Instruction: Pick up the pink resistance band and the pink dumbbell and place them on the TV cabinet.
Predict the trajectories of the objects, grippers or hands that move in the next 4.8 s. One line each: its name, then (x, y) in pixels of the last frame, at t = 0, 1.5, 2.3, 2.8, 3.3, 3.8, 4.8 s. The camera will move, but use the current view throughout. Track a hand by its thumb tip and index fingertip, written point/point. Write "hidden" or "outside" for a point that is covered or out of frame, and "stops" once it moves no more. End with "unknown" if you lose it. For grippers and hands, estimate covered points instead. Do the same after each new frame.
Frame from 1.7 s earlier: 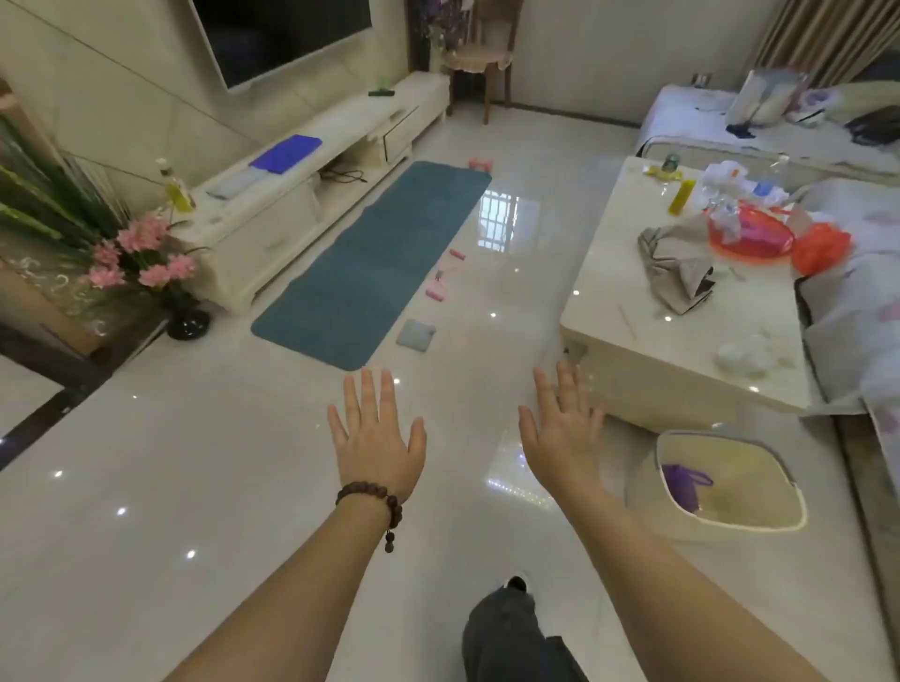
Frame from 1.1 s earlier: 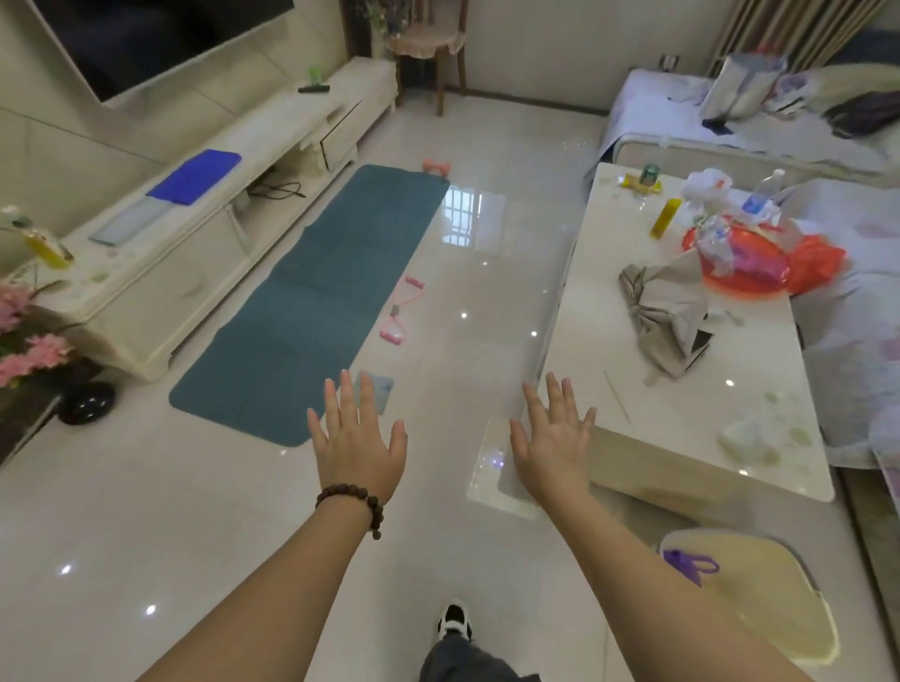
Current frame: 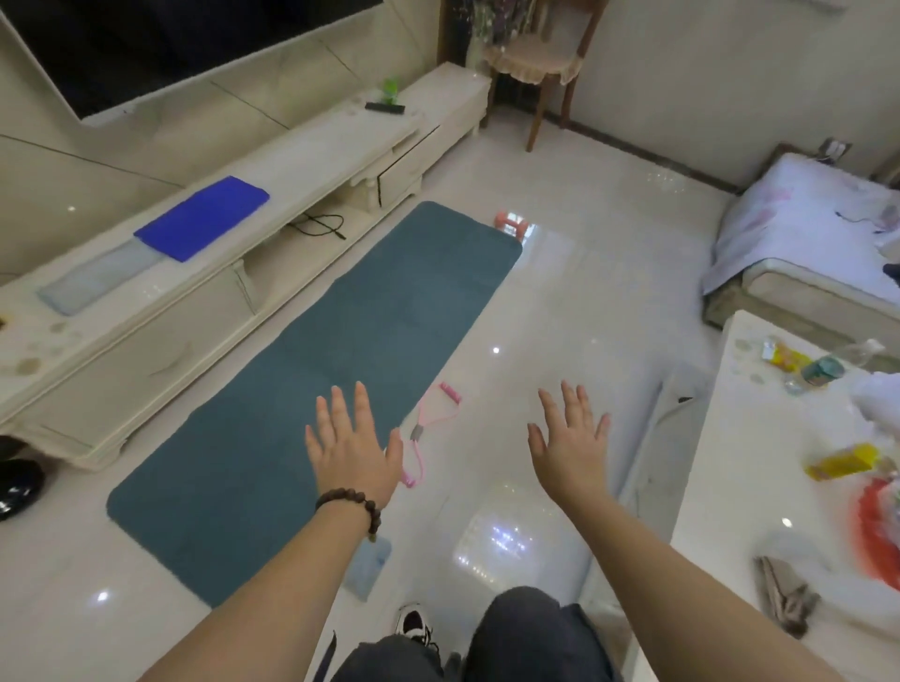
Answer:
pink resistance band: (418, 432) (418, 432) (419, 413) (437, 401) (439, 394) (441, 298) (572, 149)
left hand: (392, 427)/(352, 383) (414, 443)/(391, 452) (423, 420)/(418, 419) (449, 380)/(445, 386) (458, 380)/(450, 383) (462, 288)/(449, 290) (598, 138)/(587, 132)
right hand: (535, 420)/(545, 389) (453, 378)/(444, 369) (448, 375)/(439, 366) (468, 354)/(457, 349) (479, 349)/(468, 343) (492, 277)/(484, 268) (657, 148)/(657, 139)

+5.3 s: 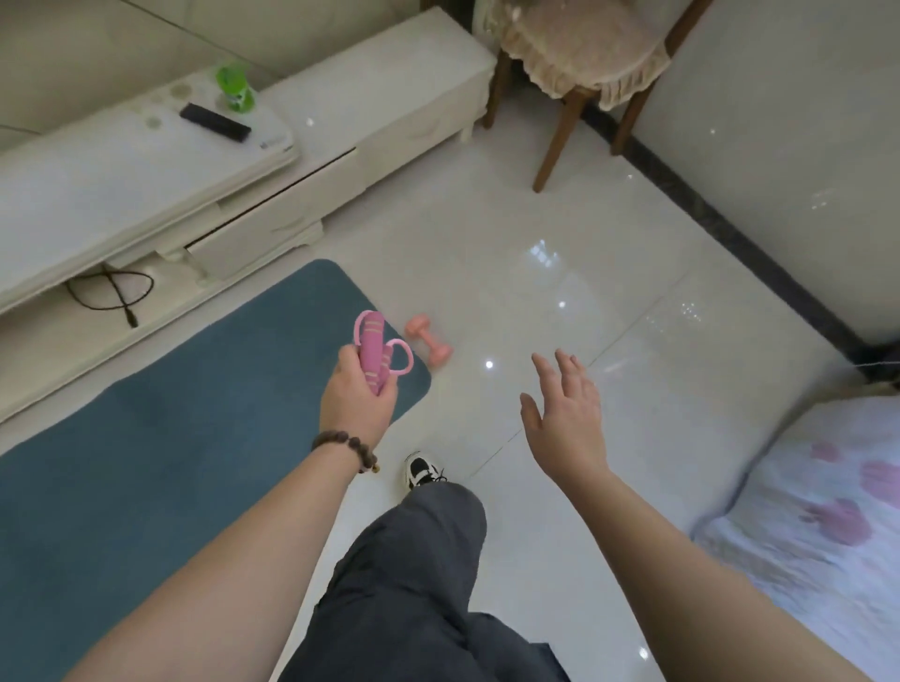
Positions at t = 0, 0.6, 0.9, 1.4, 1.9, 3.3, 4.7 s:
pink resistance band: (375, 349) (375, 259) (406, 253) (398, 312) (398, 369) (436, 148) outside
pink dumbbell: (427, 340) (427, 340) (427, 340) (427, 340) (427, 340) (527, 138) outside
left hand: (391, 372)/(371, 364) (398, 263)/(383, 261) (431, 244)/(417, 250) (416, 305)/(406, 310) (407, 362)/(400, 368) (463, 142)/(448, 140) outside
right hand: (529, 392)/(540, 352) (505, 211)/(495, 183) (483, 181)/(461, 163) (447, 260)/(432, 245) (427, 347)/(432, 326) (526, 144)/(521, 137) outside

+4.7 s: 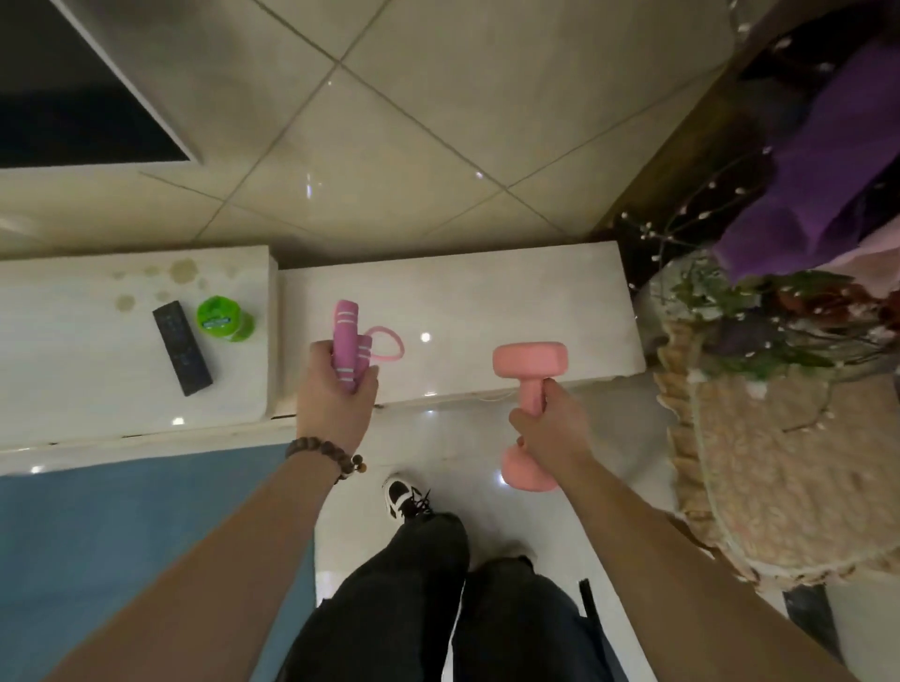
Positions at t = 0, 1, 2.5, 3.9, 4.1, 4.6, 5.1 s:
pink resistance band: (354, 346) (445, 324) (514, 302) (445, 326) (457, 338) (456, 332) (453, 327)
pink dumbbell: (532, 411) (562, 304) (595, 311) (562, 305) (563, 306) (584, 305) (596, 305)
left hand: (370, 367)/(352, 354) (457, 334)/(448, 325) (530, 297)/(522, 297) (464, 323)/(458, 299) (510, 361)/(511, 334) (516, 345)/(503, 310) (551, 333)/(552, 308)
right hand: (519, 414)/(526, 410) (553, 302)/(564, 300) (572, 340)/(605, 332) (547, 339)/(574, 326) (549, 339)/(576, 325) (569, 336)/(599, 321) (575, 335)/(605, 324)

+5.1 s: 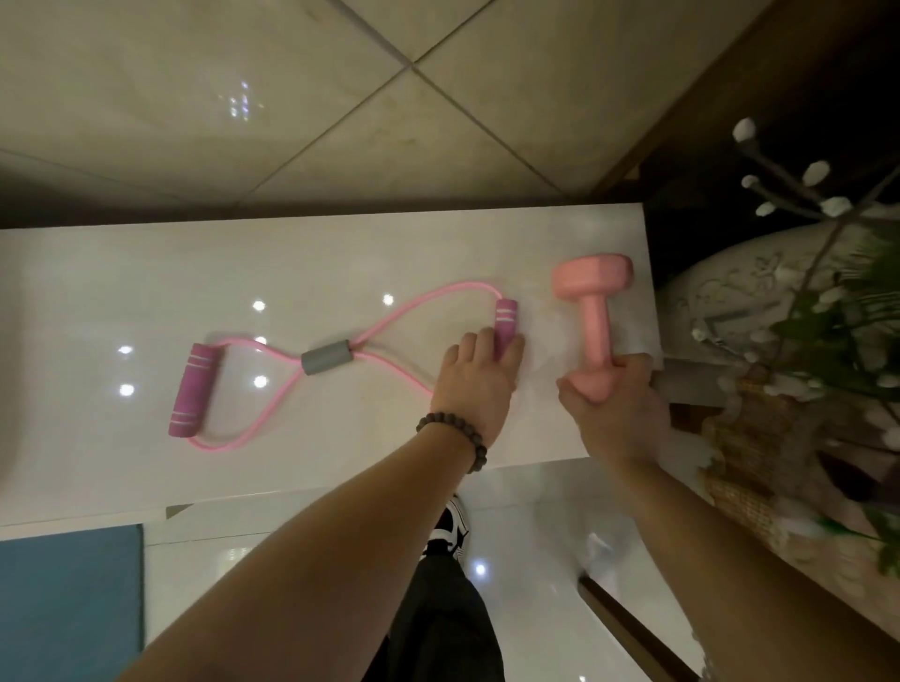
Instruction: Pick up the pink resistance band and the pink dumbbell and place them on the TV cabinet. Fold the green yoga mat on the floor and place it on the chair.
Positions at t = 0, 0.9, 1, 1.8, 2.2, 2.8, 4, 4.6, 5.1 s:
pink resistance band: (328, 357) (337, 303) (336, 304) (321, 304) stops
pink dumbbell: (596, 329) (596, 326) (594, 327) (582, 295) (596, 303) (603, 308) (603, 308) (603, 308) hidden
left hand: (509, 378)/(514, 330) (186, 338)/(175, 334) (195, 342)/(178, 336) (407, 385)/(389, 320) (460, 422)/(449, 358) (364, 406)/(340, 325) unknown
right hand: (553, 384)/(611, 363) (550, 382)/(616, 369) (550, 383)/(617, 368) (540, 359)/(607, 329) (559, 362)/(626, 334) (574, 368)/(636, 308) unknown

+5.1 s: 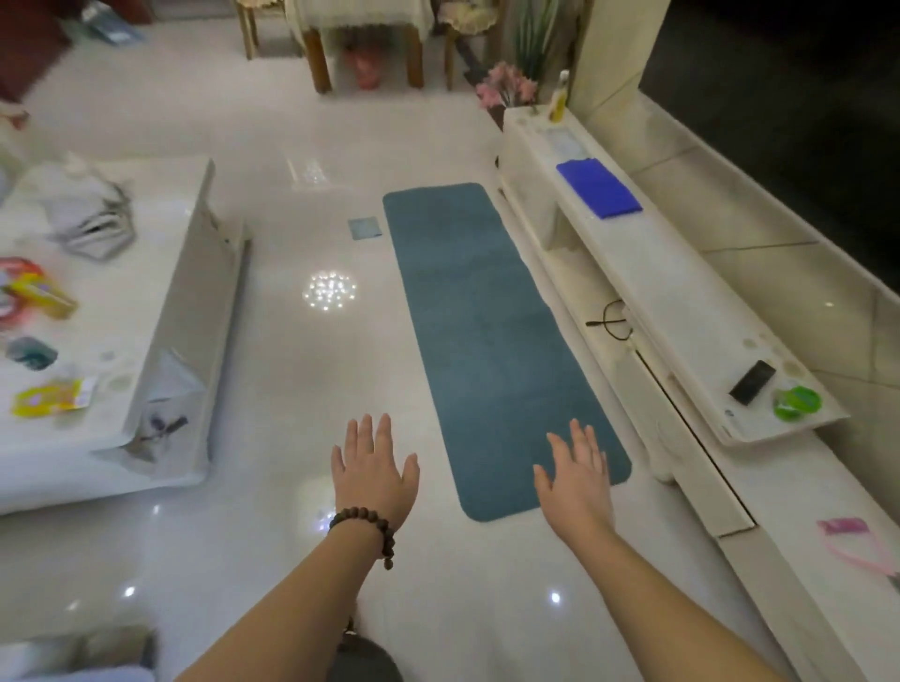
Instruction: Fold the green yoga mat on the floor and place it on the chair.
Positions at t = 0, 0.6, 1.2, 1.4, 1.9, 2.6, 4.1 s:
left hand: (410, 446)/(381, 408) (257, 332)/(245, 304) (334, 200)/(331, 182) (356, 175)/(357, 159) (390, 170)/(405, 161) (407, 203)/(421, 201) (434, 286)/(436, 288)
right hand: (538, 456)/(551, 425) (376, 354)/(394, 334) (420, 254)/(438, 249) (422, 232)/(440, 230) (412, 225)/(430, 231) (411, 241)/(423, 252) (438, 317)/(442, 315)

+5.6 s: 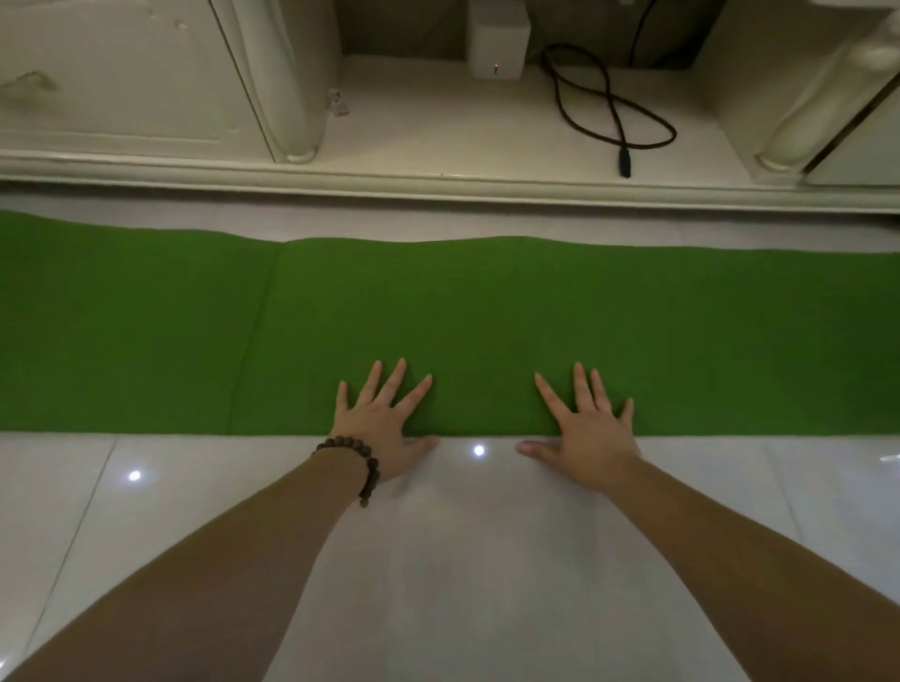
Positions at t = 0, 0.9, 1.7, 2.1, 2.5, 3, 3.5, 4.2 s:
green and teal yoga mat: (408, 337) (407, 390) (409, 489) (417, 482) (441, 496) (415, 492) (405, 486) (404, 570)
left hand: (438, 433)/(430, 372) (387, 486)/(419, 433) (610, 650)/(598, 541) (600, 640)/(563, 533) (575, 665)/(575, 544) (440, 634)/(438, 521) (111, 562)/(181, 473) outside/(157, 622)
right hand: (517, 443)/(538, 373) (601, 495)/(553, 445) (803, 635)/(784, 544) (850, 590)/(803, 510) outside/(850, 620) (520, 639)/(538, 521) (362, 583)/(324, 527) outside/(358, 615)

